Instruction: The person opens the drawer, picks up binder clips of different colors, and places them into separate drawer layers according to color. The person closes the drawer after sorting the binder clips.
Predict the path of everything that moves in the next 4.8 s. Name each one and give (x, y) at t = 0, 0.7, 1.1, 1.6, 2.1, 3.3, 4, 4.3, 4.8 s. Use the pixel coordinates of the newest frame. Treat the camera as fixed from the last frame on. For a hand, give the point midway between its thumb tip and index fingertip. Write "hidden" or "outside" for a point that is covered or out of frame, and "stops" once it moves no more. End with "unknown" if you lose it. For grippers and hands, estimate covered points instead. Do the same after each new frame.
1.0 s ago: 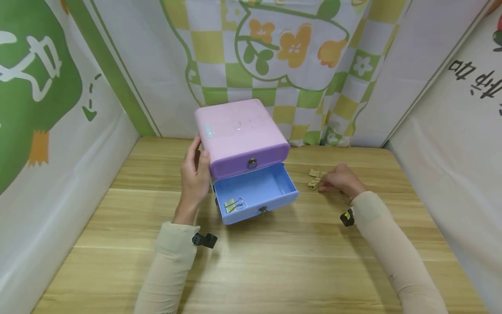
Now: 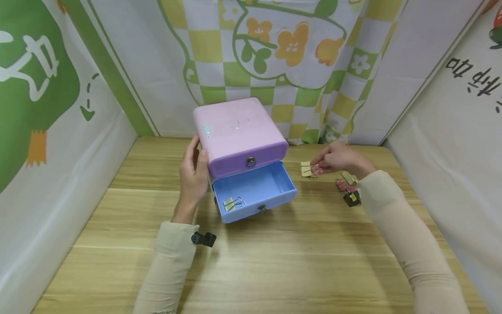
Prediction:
yellow binder clip: (306, 169) (277, 177) (258, 188) (244, 197) (236, 201) stops
right hand: (306, 165) (279, 171) (259, 181) (244, 190) (236, 194) (296, 165) (307, 174) (306, 174) (301, 169)

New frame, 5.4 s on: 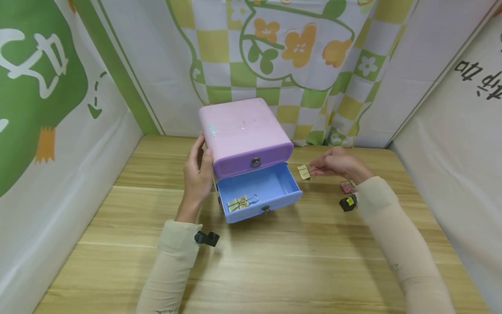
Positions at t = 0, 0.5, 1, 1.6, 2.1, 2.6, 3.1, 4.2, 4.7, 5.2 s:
yellow binder clip: (304, 172) (299, 171) (282, 181) (259, 193) (251, 198) stops
yellow binder clip: (353, 179) (353, 179) (353, 179) (353, 179) (353, 179) (353, 179) hidden (351, 176) (351, 175) (337, 174)
right hand: (304, 164) (300, 161) (283, 170) (260, 183) (252, 187) (257, 187) (284, 167) (341, 174) (341, 176) (334, 179)

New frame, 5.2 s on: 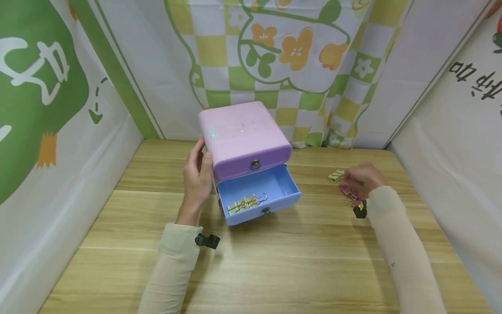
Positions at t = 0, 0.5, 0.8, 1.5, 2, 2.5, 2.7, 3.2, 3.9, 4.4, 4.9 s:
yellow binder clip: (336, 175) (325, 174) (320, 172) (304, 170) (286, 180) (271, 192) (266, 193) (261, 196) stops
right hand: (333, 180) (323, 173) (320, 168) (307, 163) (288, 171) (270, 183) (266, 186) (263, 188) (276, 177) (286, 188) (266, 217)

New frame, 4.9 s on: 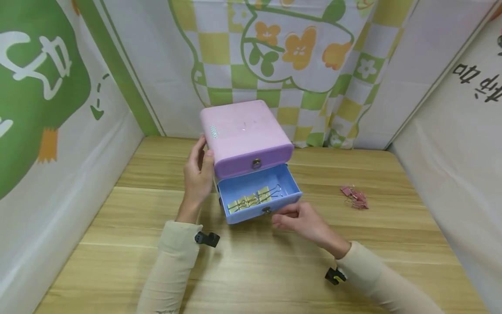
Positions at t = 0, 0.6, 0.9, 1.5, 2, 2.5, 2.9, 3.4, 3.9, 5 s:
blue drawer: (259, 194) (259, 193) (257, 190) (252, 181) stops
purple drawer: hidden hidden hidden (243, 198) (243, 198) (243, 198) (243, 198) (247, 197) (246, 197) (256, 208)
left hand: (203, 143) (203, 143) (203, 143) (203, 144) (203, 143) (204, 157) (216, 166) stops
right hand: (267, 216) (258, 212) (253, 202) (247, 185) (246, 183) (251, 188) (253, 195) (248, 198) (247, 199) (257, 226)

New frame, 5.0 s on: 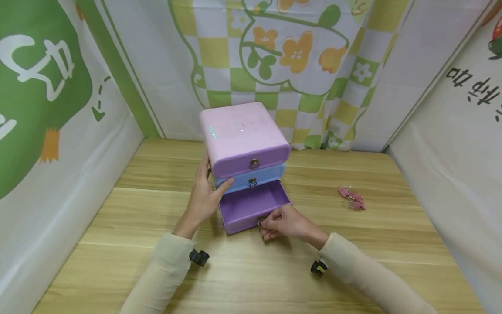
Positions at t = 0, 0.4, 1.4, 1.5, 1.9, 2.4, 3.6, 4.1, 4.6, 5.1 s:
pink binder clip: (355, 197) (355, 197) hidden hidden hidden hidden (326, 212) (315, 210) (300, 190) (257, 204)
left hand: (216, 163) (208, 166) (200, 145) stops
right hand: (255, 226) (263, 237) (343, 197) (343, 200) (338, 198) (339, 197) (321, 203) (311, 202) (298, 186) (259, 198)

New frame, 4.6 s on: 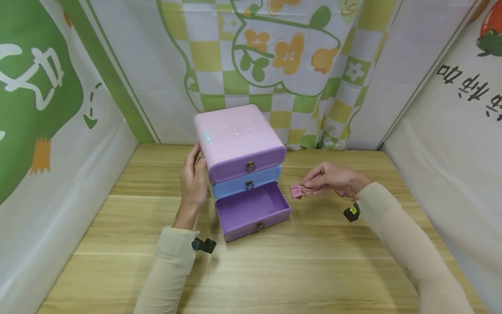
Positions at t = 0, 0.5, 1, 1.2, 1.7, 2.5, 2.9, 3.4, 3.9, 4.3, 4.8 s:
pink binder clip: (296, 191) (254, 207) (233, 221) stops
pink binder clip: (340, 190) (340, 190) (340, 190) (340, 190) (340, 190) (340, 190) (340, 190) (340, 191) (326, 190) (309, 183) (284, 185)
right hand: (295, 187) (255, 200) (234, 215) (230, 219) (245, 208) (317, 181) (333, 176) (333, 184) (320, 184) (304, 179) (279, 179)

